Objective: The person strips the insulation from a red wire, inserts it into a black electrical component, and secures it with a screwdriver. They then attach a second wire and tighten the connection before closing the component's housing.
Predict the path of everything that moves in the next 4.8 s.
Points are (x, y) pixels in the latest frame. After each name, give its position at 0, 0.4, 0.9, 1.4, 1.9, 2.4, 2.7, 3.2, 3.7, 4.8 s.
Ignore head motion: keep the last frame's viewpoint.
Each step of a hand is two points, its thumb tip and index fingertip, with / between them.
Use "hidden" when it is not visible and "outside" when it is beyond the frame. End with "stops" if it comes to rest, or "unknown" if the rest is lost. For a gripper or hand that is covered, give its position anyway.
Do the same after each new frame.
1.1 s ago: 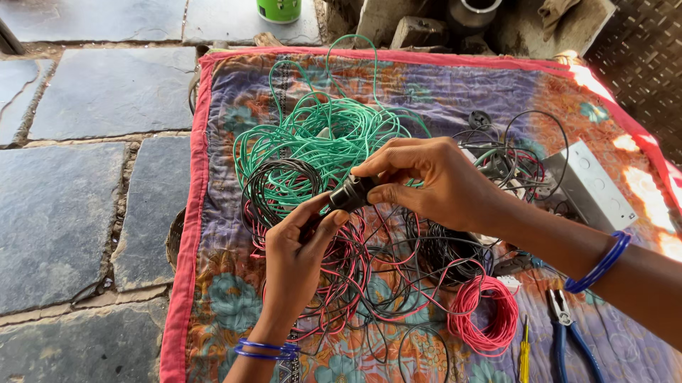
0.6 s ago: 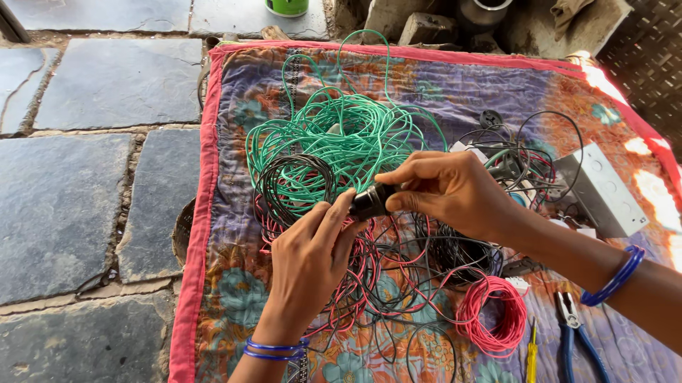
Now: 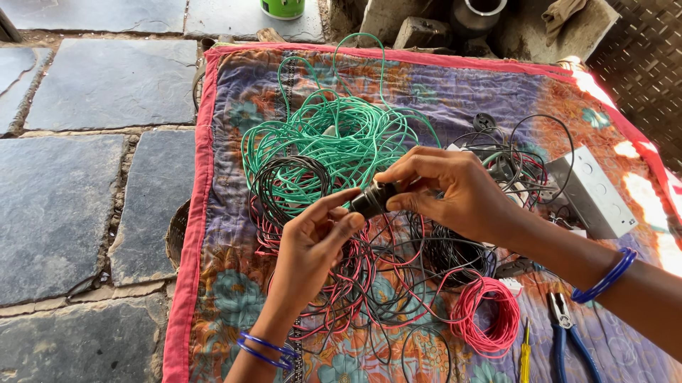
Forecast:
black plastic bulb holder: (373, 199) (374, 201) (369, 200) (365, 207) (359, 200) (357, 196) (359, 199) (355, 192) (363, 201) (365, 209)
left hand: (356, 221)/(357, 195) (363, 225)/(354, 188) (354, 219)/(351, 204) (361, 229)/(347, 190) (353, 224)/(339, 188) (351, 221)/(336, 181) (350, 221)/(338, 180) (352, 215)/(333, 177) (342, 211)/(356, 210) (350, 211)/(331, 201)
right hand: (395, 200)/(379, 178) (375, 232)/(358, 188) (385, 213)/(363, 180) (384, 193)/(362, 178) (388, 195)/(378, 195) (382, 192)/(369, 184) (378, 178)/(390, 211) (376, 180)/(358, 169) (391, 207)/(369, 189) (397, 216)/(373, 194)

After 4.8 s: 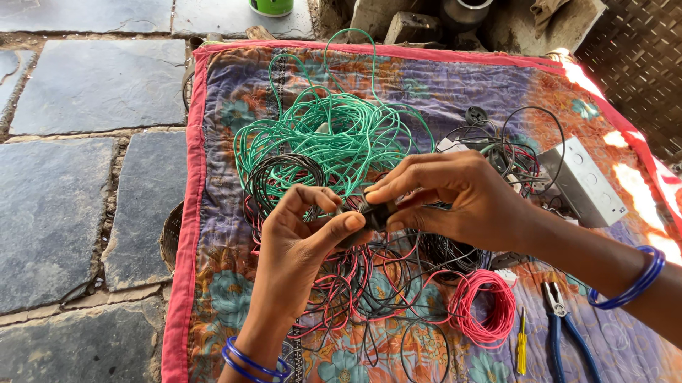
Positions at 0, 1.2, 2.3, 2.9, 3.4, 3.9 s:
black plastic bulb holder: (368, 216) (383, 213) (401, 231) (390, 217) stops
left hand: (352, 218)/(332, 206) (383, 249)/(374, 203) (387, 254)/(395, 220) (378, 239)/(379, 207) (383, 239)/(355, 200) (386, 238)/(368, 201)
right hand: (400, 224)/(376, 201) (409, 221)/(386, 195) (416, 213)/(395, 213) (407, 236)/(419, 230) (416, 239)/(394, 199) (411, 240)/(397, 194)

